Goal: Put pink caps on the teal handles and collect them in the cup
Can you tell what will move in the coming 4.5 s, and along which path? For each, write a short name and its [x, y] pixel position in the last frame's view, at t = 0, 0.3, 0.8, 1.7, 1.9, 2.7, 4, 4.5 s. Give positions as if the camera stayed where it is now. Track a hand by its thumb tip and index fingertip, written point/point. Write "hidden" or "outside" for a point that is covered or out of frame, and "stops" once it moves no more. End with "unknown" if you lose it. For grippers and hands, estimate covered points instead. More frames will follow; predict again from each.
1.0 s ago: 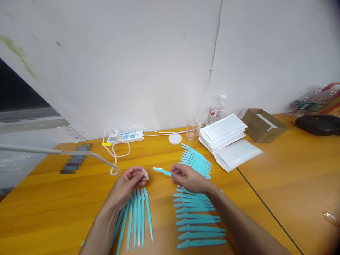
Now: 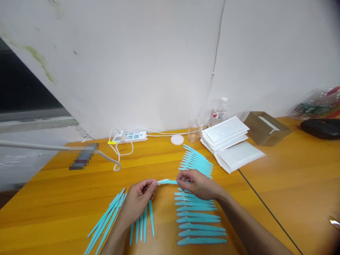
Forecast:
clear plastic cup: [194, 130] [194, 130] [196, 130] [185, 130] [168, 148] [162, 161] stops
teal razor handle: [172, 182] [166, 187] [94, 220] [105, 219] [105, 219] [102, 222] [100, 223] [100, 223]
teal capped razor: [195, 151] [195, 151] [195, 151] [195, 151] [195, 151] [195, 151] [195, 150] [170, 146]
left hand: [157, 182]/[158, 190] [152, 182]/[154, 182] [113, 192]/[114, 189] [113, 209]/[111, 207] [112, 210]/[110, 207] [111, 214]/[109, 215] [177, 210]/[176, 218] [176, 210]/[176, 218]
right hand: [178, 182]/[179, 187] [169, 190]/[170, 196] [198, 134]/[211, 125] [181, 127]/[195, 112] [164, 147]/[174, 128] [165, 170]/[173, 144] [198, 153]/[200, 155] [176, 142]/[173, 145]

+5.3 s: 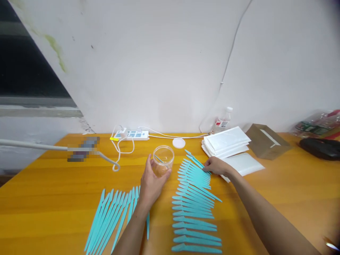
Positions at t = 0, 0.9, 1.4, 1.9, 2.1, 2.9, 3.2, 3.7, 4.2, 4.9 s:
clear plastic cup: [163, 161] [167, 166] stops
teal capped razor: [195, 159] [194, 158] [196, 144] [167, 168] hidden hidden hidden hidden hidden hidden
teal capped razor: [196, 163] [196, 163] [196, 163] [196, 163] [196, 164] [181, 147] [164, 163] [168, 165] [169, 165] hidden
teal capped razor: hidden hidden hidden hidden hidden [192, 170] [192, 170] [195, 168] [192, 148] [163, 165]
left hand: [169, 169]/[151, 154] [171, 176]/[153, 158] stops
right hand: [204, 170]/[208, 172] [192, 149]/[195, 152] [206, 148]/[206, 151] [176, 152]/[172, 148] [205, 166]/[208, 170] [194, 140]/[194, 144] [173, 149]/[173, 147] [205, 171]/[207, 174] [206, 151]/[207, 154] unknown

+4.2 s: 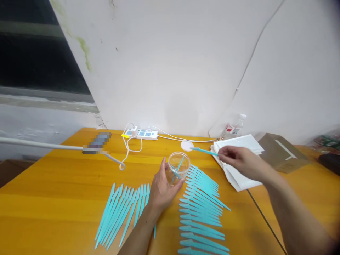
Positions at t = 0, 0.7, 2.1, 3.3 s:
clear plastic cup: [178, 168] [178, 167] [178, 168] [171, 164]
teal capped razor: [205, 152] [175, 166] hidden hidden
left hand: [181, 180]/[164, 158] [181, 178]/[164, 159] [181, 178]/[165, 158] [178, 172]/[162, 157]

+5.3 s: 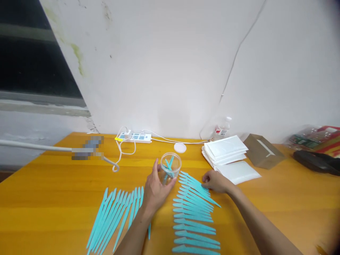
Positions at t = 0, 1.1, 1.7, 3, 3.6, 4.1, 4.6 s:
teal capped razor: hidden [194, 185] [194, 185] [193, 182] [179, 162] hidden hidden
right hand: [206, 183]/[207, 185] [201, 180]/[205, 182] [206, 183]/[208, 186] [209, 190]/[210, 193] [189, 153]/[187, 154] [212, 193]/[218, 193] [208, 191]/[209, 193]

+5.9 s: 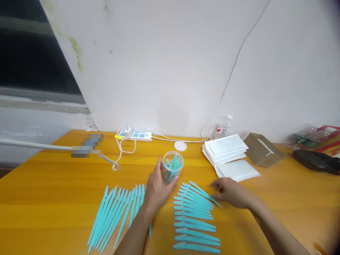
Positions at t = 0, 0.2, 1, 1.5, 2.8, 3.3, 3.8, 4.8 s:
teal capped razor: [205, 193] [202, 190] [186, 150] hidden hidden hidden hidden hidden
teal capped razor: hidden hidden hidden [197, 195] [197, 195] [196, 195] [206, 155] hidden

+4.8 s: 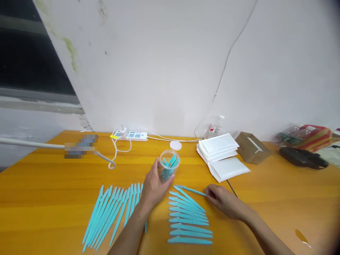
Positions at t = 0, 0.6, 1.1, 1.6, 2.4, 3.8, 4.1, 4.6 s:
teal capped razor: [193, 191] [168, 165] hidden hidden hidden hidden hidden hidden
teal capped razor: [190, 198] [190, 198] [190, 198] [190, 194] [172, 163] hidden hidden hidden
teal capped razor: hidden [186, 200] [186, 200] [186, 200] [186, 200] [171, 161] hidden hidden
right hand: [209, 194]/[212, 199] [176, 161]/[175, 162] [205, 201]/[204, 206] [205, 196]/[206, 203] [166, 156]/[165, 147] [165, 146]/[174, 150] [192, 196]/[188, 190] [202, 204]/[203, 209]

